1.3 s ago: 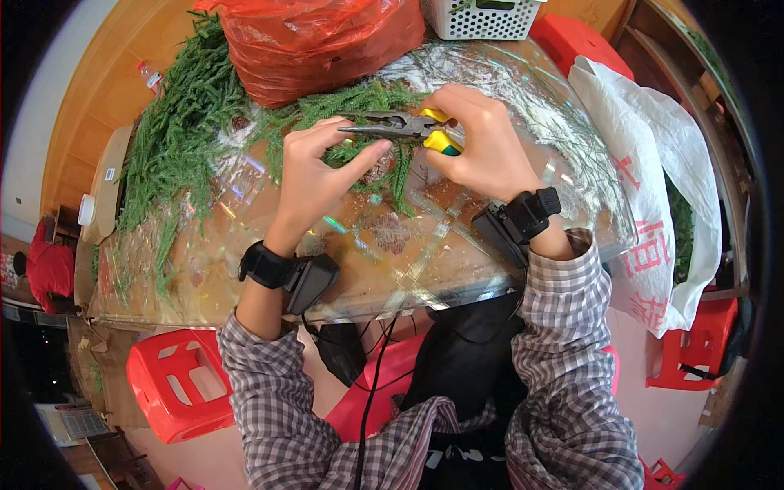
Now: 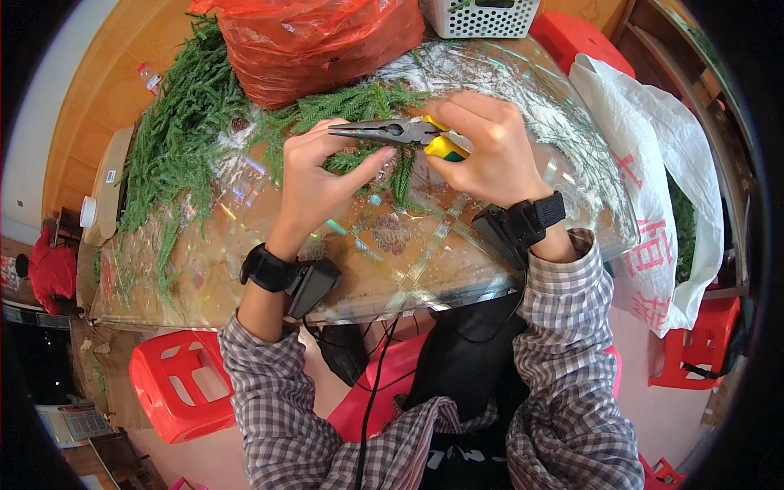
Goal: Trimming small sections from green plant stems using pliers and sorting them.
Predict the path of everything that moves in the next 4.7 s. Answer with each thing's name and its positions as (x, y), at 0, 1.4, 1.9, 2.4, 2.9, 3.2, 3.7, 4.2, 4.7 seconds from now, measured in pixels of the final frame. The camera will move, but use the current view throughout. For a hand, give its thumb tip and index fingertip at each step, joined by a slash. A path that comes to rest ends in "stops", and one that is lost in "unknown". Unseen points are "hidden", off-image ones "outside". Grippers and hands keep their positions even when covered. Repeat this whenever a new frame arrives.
yellow-handled needle-nose pliers: (416, 131) (409, 152) (405, 144) (405, 137) (409, 140) (409, 136) (425, 105) (437, 92) (427, 103)
green sprig with pine cone: (382, 159) (378, 184) (373, 180) (375, 173) (390, 173) (394, 173) (401, 148) (404, 129) (401, 141)
left hand: (386, 153)/(357, 150) (387, 173)/(395, 127) (376, 151)/(383, 130) (376, 150)/(377, 123) (379, 160)/(383, 122) (375, 150)/(378, 113) (272, 100)/(284, 112) (292, 101)/(311, 94) (325, 109)/(333, 95)
right hand: (436, 148)/(429, 116) (431, 166)/(420, 137) (425, 162)/(422, 127) (432, 150)/(424, 113) (436, 151)/(435, 118) (437, 151)/(436, 124) (449, 131)/(450, 106) (457, 120)/(464, 100) (450, 127)/(455, 100)

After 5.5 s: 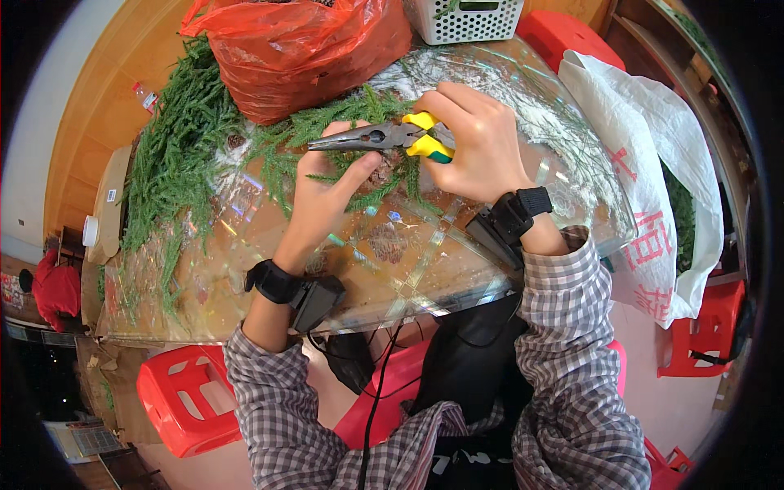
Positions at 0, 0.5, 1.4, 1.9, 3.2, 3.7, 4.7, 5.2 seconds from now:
yellow-handled needle-nose pliers: (402, 135) (405, 132) (408, 133) (428, 100) (420, 120) (420, 119) (424, 118) (418, 142)
green sprig with pine cone: (377, 167) (377, 165) (367, 163) (354, 146) (348, 162) (346, 162) (339, 150) (339, 170)
left hand: (378, 159)/(363, 126) (373, 156)/(365, 131) (360, 149)/(359, 134) (342, 133)/(342, 123) (343, 137)/(349, 145) (339, 136)/(355, 150) (327, 133)/(328, 107) (331, 167)/(338, 127)
right hand: (429, 143)/(428, 115) (430, 141)/(426, 109) (432, 144)/(426, 118) (453, 116)/(450, 86) (442, 132)/(445, 109) (447, 132)/(445, 106) (449, 133)/(438, 99) (447, 156)/(421, 121)

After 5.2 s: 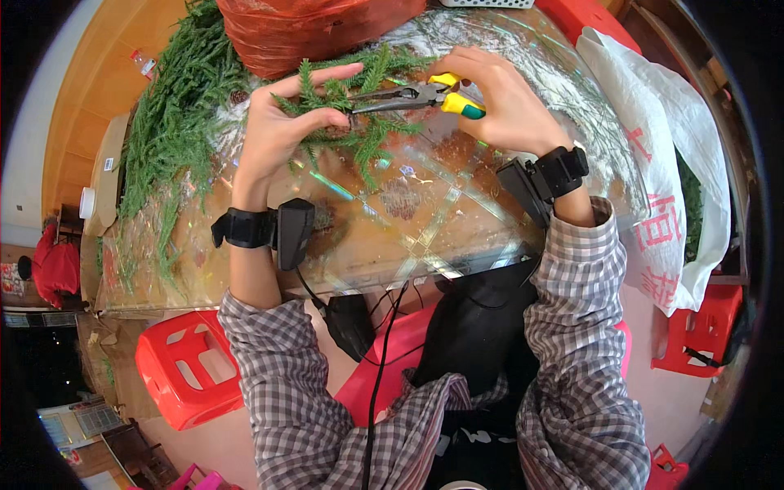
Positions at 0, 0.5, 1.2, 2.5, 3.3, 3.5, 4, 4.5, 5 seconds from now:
green sprig with pine cone: (350, 120) (349, 118) (346, 117) (354, 106) (346, 113) (343, 117) (347, 109) (349, 96) (345, 91)
left hand: (342, 117)/(352, 75) (340, 112)/(349, 83) (343, 97)/(345, 70) (347, 80)/(343, 50) (337, 84)/(341, 53) (338, 88)/(348, 56) (344, 82)/(342, 51) (338, 79)/(320, 49) (343, 82)/(321, 48)
right hand: (465, 113)/(439, 74) (466, 119)/(444, 88) (469, 115)/(454, 87) (471, 112)/(459, 83) (466, 106)/(452, 74) (464, 103)/(452, 72) (469, 98)/(459, 73) (466, 106)/(460, 85) (457, 102)/(451, 74)

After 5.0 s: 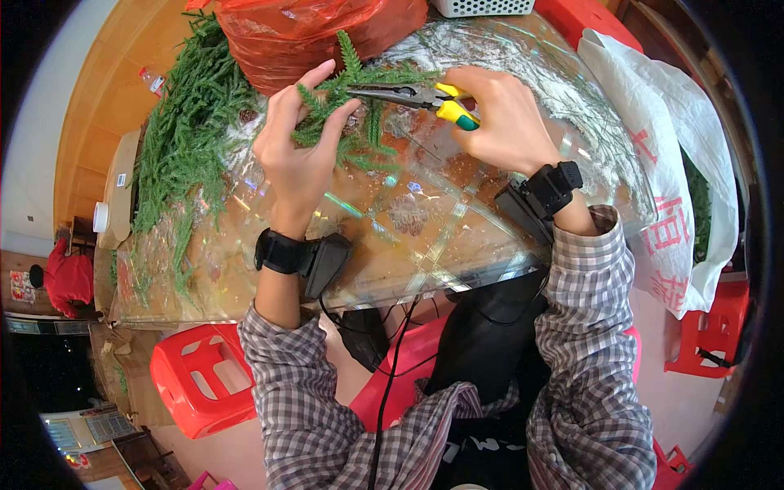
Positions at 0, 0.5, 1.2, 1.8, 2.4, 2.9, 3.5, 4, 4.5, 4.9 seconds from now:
yellow-handled needle-nose pliers: (432, 98) (433, 96) (437, 101) (431, 100) (438, 94) (444, 110) (449, 115) stops
green sprig with pine cone: (349, 113) (349, 110) (352, 112) (350, 111) (353, 117) (353, 157) (349, 174) (345, 176) stops
left hand: (347, 103)/(323, 71) (350, 106)/(302, 80) (352, 109)/(312, 91) (349, 107)/(306, 90) (337, 97)/(302, 78) (353, 124)/(338, 88) (360, 147)/(361, 101) (361, 152)/(364, 108) (361, 155)/(362, 106) (361, 152)/(360, 102)
right hand: (460, 117)/(453, 90) (458, 115)/(453, 87) (463, 118)/(455, 89) (460, 121)/(451, 94) (466, 113)/(458, 86) (473, 118)/(459, 91) (485, 112)/(460, 86) (485, 113)/(461, 89) (481, 122)/(458, 95) (480, 123)/(458, 94)

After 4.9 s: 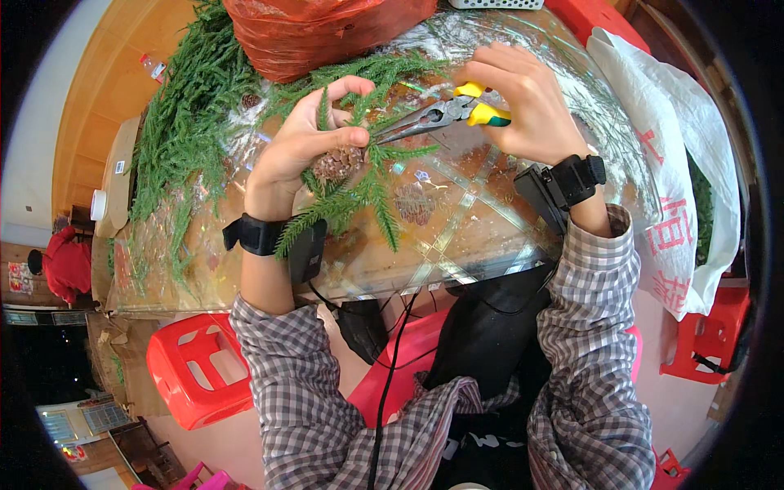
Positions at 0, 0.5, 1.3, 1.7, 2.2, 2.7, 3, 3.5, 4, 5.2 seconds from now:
yellow-handled needle-nose pliers: (458, 109) (460, 109) (463, 109) (463, 104) (459, 94) (461, 95) (459, 93) (463, 95) (492, 57) outside
green sprig with pine cone: (350, 163) (348, 166) (351, 155) (356, 142) (359, 127) (364, 123) (368, 116) (379, 112) (407, 42) outside
left hand: (370, 137)/(369, 87) (367, 136)/(383, 96) (372, 126)/(368, 83) (371, 117)/(353, 70) (366, 106)/(340, 66) (364, 101)/(337, 61) (361, 98)/(337, 61) (369, 98)/(343, 63) (338, 71)/(339, 58) (356, 99)/(363, 82)
right hand: (491, 113)/(470, 83) (489, 108)/(469, 77) (495, 111)/(477, 85) (499, 112)/(482, 85) (493, 100)/(480, 74) (486, 105)/(481, 82) (487, 108)/(481, 84) (490, 110)/(484, 89) (510, 90)/(510, 67) outside

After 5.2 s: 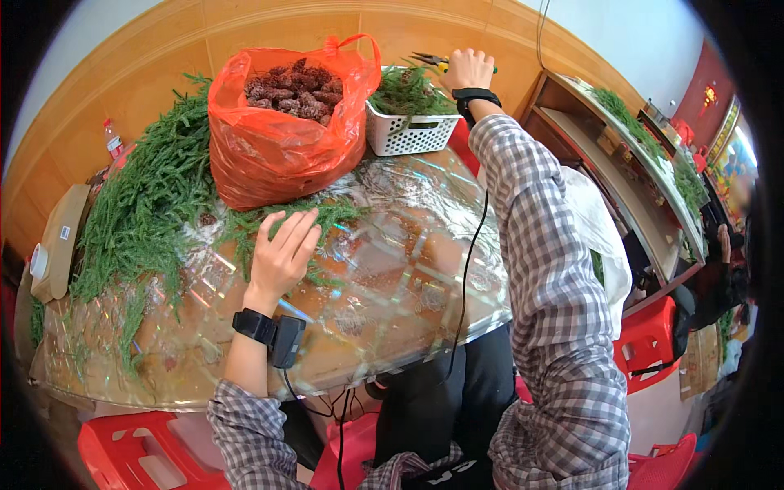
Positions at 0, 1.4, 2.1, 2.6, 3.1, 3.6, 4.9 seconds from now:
yellow-handled needle-nose pliers: (443, 64) (564, 244) (563, 237) (588, 246) (592, 268) (617, 204) (459, 238)
small green sprig: hidden hidden hidden hidden hidden (594, 200) (413, 244)
left hand: (304, 236)/(314, 225) (274, 258)/(277, 250) (277, 263)/(281, 249) (301, 246)/(303, 252) (348, 197)/(358, 219) (362, 214)/(370, 228) (391, 244)/(382, 242)
right hand: (449, 72)/(458, 68) (564, 259)/(564, 259) (561, 250)/(559, 248) (593, 263)/(588, 258) (594, 285)/(589, 264) (607, 236)/(598, 204) (453, 263)/(439, 249)

